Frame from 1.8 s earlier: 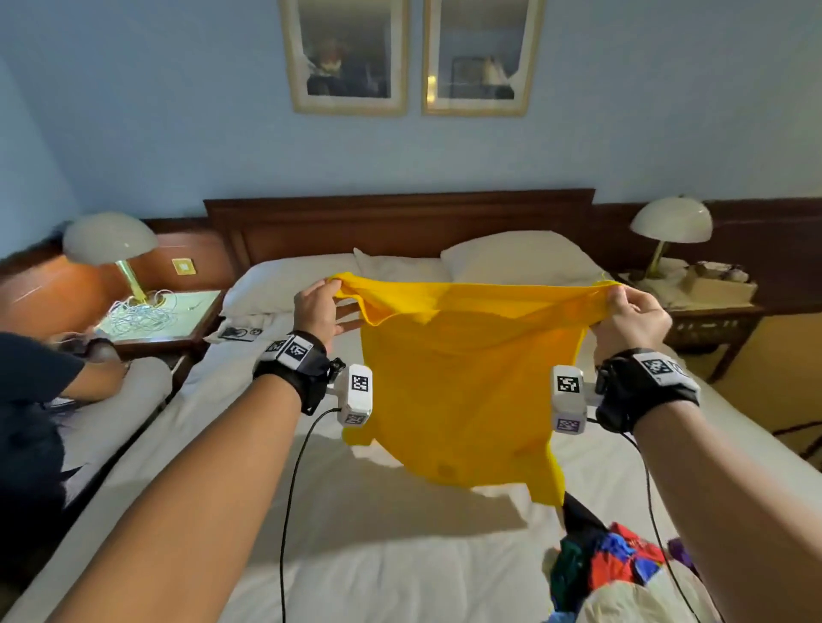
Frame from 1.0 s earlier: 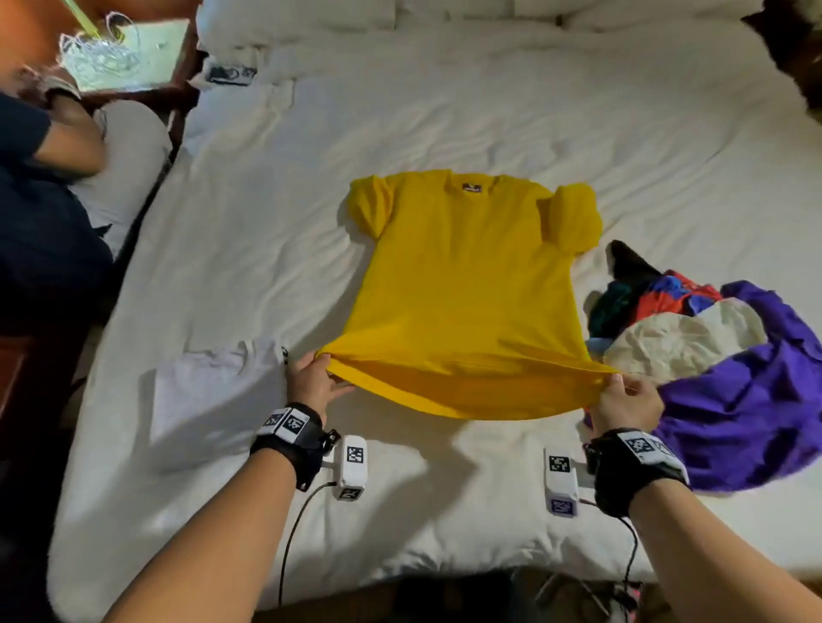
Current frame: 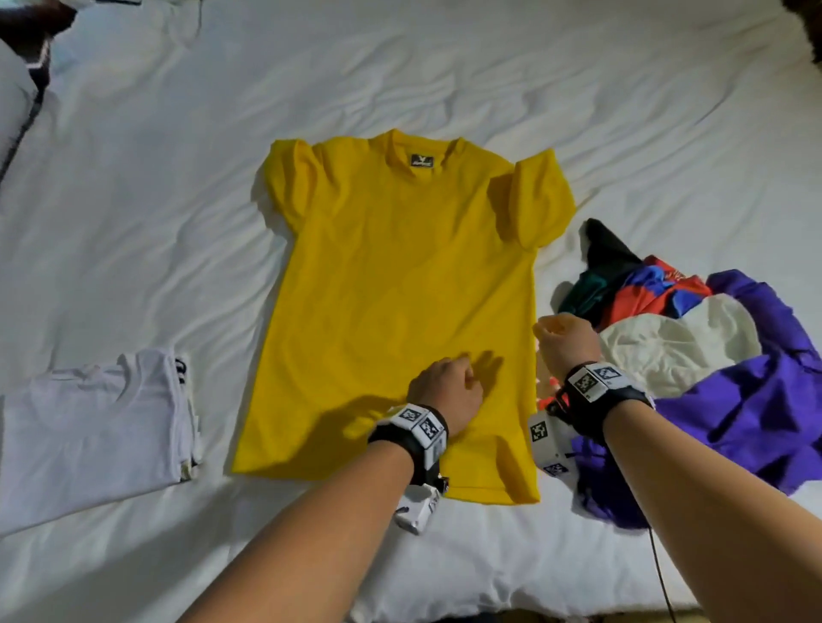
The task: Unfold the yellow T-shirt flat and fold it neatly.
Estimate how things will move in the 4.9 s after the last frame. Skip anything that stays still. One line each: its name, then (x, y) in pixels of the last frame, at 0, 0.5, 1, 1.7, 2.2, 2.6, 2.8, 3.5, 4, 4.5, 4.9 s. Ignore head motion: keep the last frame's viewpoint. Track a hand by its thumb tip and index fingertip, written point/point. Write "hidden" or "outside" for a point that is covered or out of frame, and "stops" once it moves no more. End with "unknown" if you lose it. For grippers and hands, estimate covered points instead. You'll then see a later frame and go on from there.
yellow T-shirt: (405, 315) (405, 303) (433, 303) (388, 280) (340, 294) (339, 299) (333, 288) (409, 155) (413, 130) (370, 328) (370, 354)
left hand: (479, 380)/(468, 382) (536, 393)/(507, 374) (536, 364)/(533, 355) (349, 277)/(353, 265) (241, 369)/(228, 337) (319, 422)/(343, 392) (327, 392)/(324, 387) (264, 83)/(259, 96) (186, 80)/(226, 67) (251, 456)/(267, 452) (276, 508)/(263, 510)
right hand: (542, 327)/(537, 329) (527, 248)/(537, 265) (576, 221)/(575, 231) (352, 88)/(367, 91) (330, 321)/(334, 331) (373, 443)/(366, 434) (392, 392)/(387, 393) (584, 85)/(568, 83) (596, 69)/(600, 65) (502, 465)/(500, 461) (485, 474)/(489, 476)

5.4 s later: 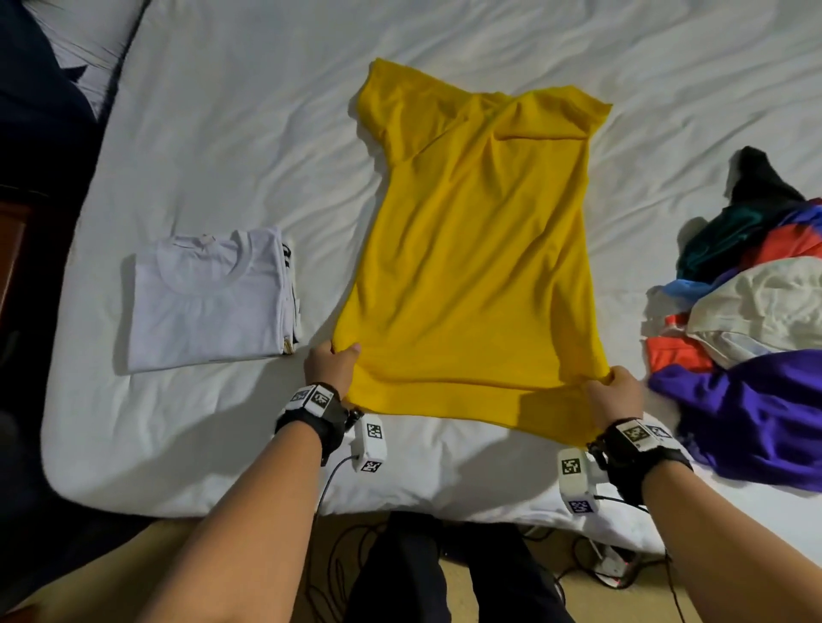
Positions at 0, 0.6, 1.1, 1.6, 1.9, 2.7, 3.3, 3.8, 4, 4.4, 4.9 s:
yellow T-shirt: (478, 257) (475, 269) (470, 288) (471, 284) (471, 284) (488, 249) (494, 214) (492, 234) (500, 244) (533, 250) (534, 254)
left hand: (356, 346)/(350, 355) (318, 363)/(316, 383) (313, 382)/(299, 377) (434, 390)/(426, 346) (449, 325)/(441, 283) (497, 139)/(502, 123) (502, 113)/(509, 102) (477, 95)/(487, 79) (481, 102)/(482, 88) (501, 102)/(504, 84) (589, 139)/(619, 109)
right hand: (582, 380)/(596, 386) (601, 400)/(613, 401) (598, 420)/(633, 422) (491, 400)/(513, 367) (514, 335)/(541, 304) (575, 172)/(591, 117) (551, 111)/(554, 123) (601, 154)/(626, 157) (649, 151)/(674, 164) (725, 113)/(735, 120) (723, 194)/(733, 174)

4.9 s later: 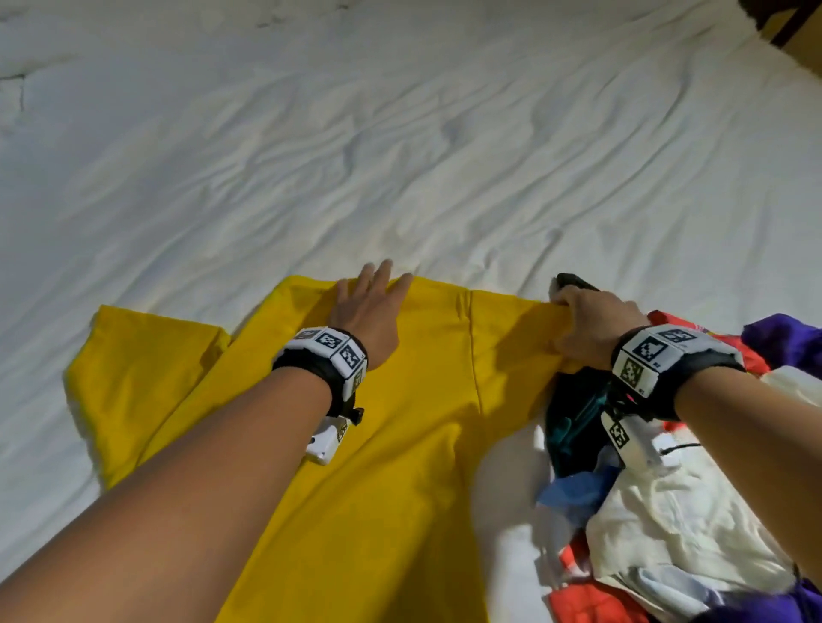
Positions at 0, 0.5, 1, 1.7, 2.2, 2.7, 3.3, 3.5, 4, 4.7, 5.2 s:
yellow T-shirt: (353, 507) (356, 487) (360, 485) (341, 498) (281, 548) (256, 561) (275, 551) (292, 539) (322, 510) (331, 506) (355, 521)
left hand: (384, 311)/(406, 268) (364, 258)/(357, 259) (376, 254)/(367, 252) (427, 335)/(417, 291) (147, 381)/(128, 336) outside (27, 419)/outside (144, 354)/(129, 319) (145, 303)/(138, 299) (191, 274)/(188, 278) (249, 324)/(234, 289)
right hand: (556, 342)/(557, 310) (532, 269)/(561, 284) (585, 252)/(593, 257) (495, 326)/(526, 309) (305, 373)/(338, 329) (259, 396)/(299, 350) (262, 382)/(301, 344) (285, 340)/(318, 313) (345, 266)/(366, 263) (356, 253)/(358, 245) (328, 321)/(346, 283)

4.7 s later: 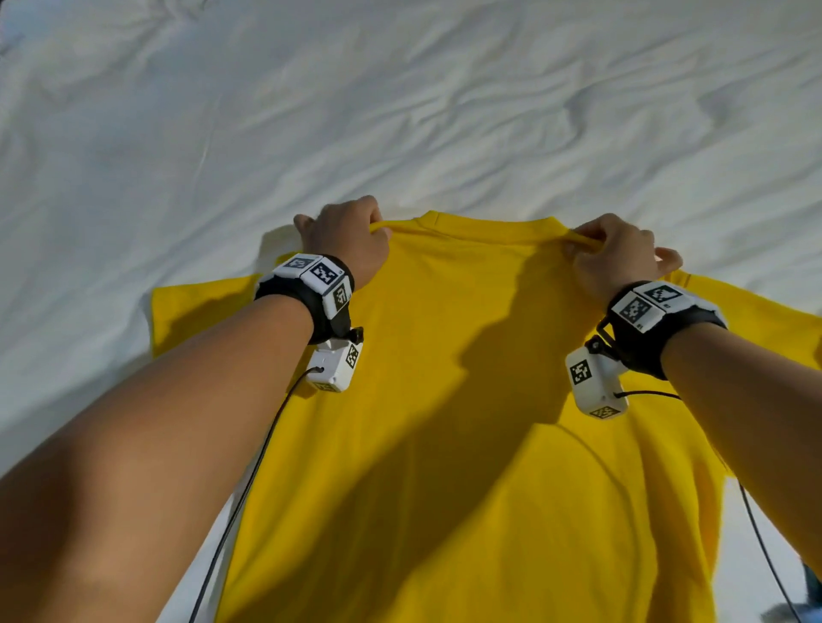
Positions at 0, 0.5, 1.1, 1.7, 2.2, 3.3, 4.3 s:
yellow T-shirt: (469, 514) (478, 530) (478, 530) (469, 498) (472, 512) (477, 571) (477, 571)
left hand: (386, 224)/(379, 227) (436, 296)/(422, 250) (362, 482)/(336, 422) outside/(349, 615) outside/(347, 608) outside (451, 607)/(437, 524)
right hand: (577, 242)/(577, 232) (532, 317)/(555, 275) (570, 545)/(601, 480) outside outside outside outside/(546, 542)

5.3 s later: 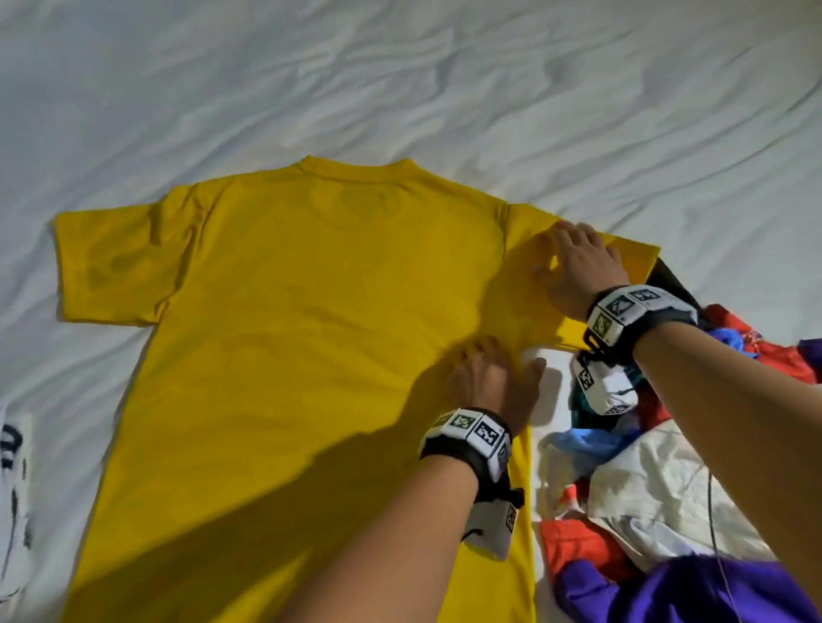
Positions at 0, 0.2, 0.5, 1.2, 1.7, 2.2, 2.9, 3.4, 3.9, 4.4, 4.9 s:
yellow T-shirt: (327, 417) (328, 417) (317, 410) (294, 402) (284, 439) (265, 453) (267, 449) (268, 453) (268, 453) (291, 414) (279, 413)
left hand: (538, 363)/(491, 349) (513, 360)/(492, 354) (476, 355)/(479, 366) (385, 362)/(376, 348) (355, 537)/(338, 470) outside/(306, 596) outside (358, 594)/(358, 535) (361, 496)/(355, 440) (450, 359)/(464, 307) (385, 309)/(396, 302)
right hand: (536, 264)/(550, 236) (527, 247)/(555, 208) (524, 213)/(530, 229) (406, 221)/(427, 199) (435, 465)/(440, 446) outside outside/(438, 597) (420, 590)/(440, 523) (441, 465)/(455, 447) (497, 271)/(510, 265) (456, 296)/(520, 252)

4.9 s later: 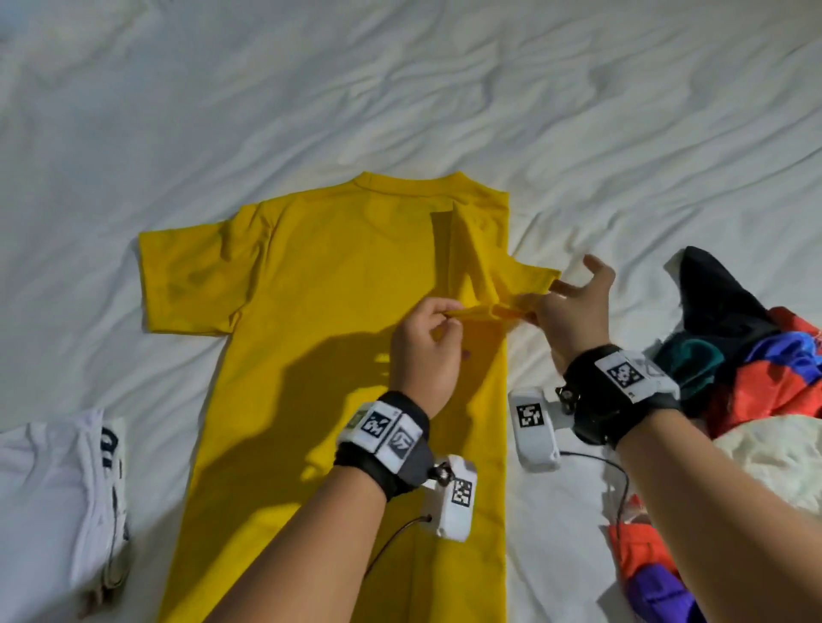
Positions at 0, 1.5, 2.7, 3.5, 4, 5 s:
yellow T-shirt: (360, 417) (367, 410) (369, 404) (369, 404) (369, 404) (409, 416)
left hand: (452, 317)/(464, 310) (400, 319)/(387, 322) (412, 325)/(393, 287) (368, 317)/(355, 288) (253, 342)/(233, 340) (368, 347)/(360, 338)
right hand: (517, 303)/(579, 259) (503, 250)/(513, 259) (466, 259)/(471, 219) (418, 335)/(449, 291) (267, 260)/(286, 243) (362, 222)/(364, 209)

